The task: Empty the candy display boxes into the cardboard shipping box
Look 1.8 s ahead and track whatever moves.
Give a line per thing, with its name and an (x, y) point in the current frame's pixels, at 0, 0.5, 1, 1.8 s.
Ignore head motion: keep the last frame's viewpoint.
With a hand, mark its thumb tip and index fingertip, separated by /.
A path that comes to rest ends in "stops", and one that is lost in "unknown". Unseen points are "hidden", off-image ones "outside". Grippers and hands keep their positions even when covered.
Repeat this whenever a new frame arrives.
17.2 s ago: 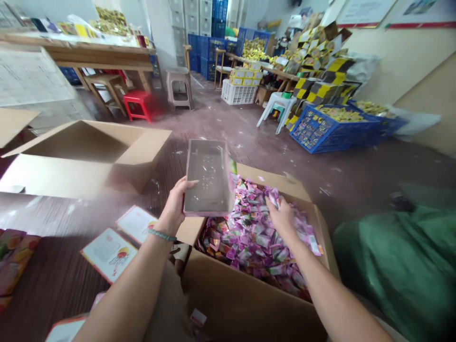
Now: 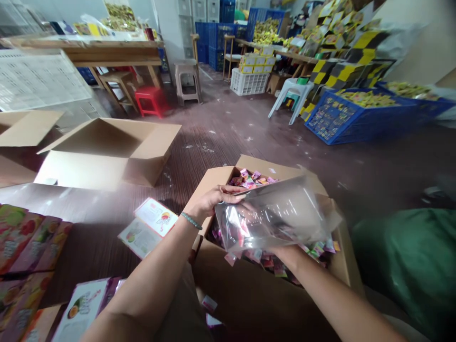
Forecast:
peach and red candy display box: (274, 215) (221, 159) (204, 154) (227, 169)
bunch of red and pink candy packets: (263, 215) (261, 218) (242, 206) (264, 220)
left hand: (242, 199)/(249, 191) (199, 166)/(201, 162) (188, 162)/(189, 161) (208, 175)/(210, 174)

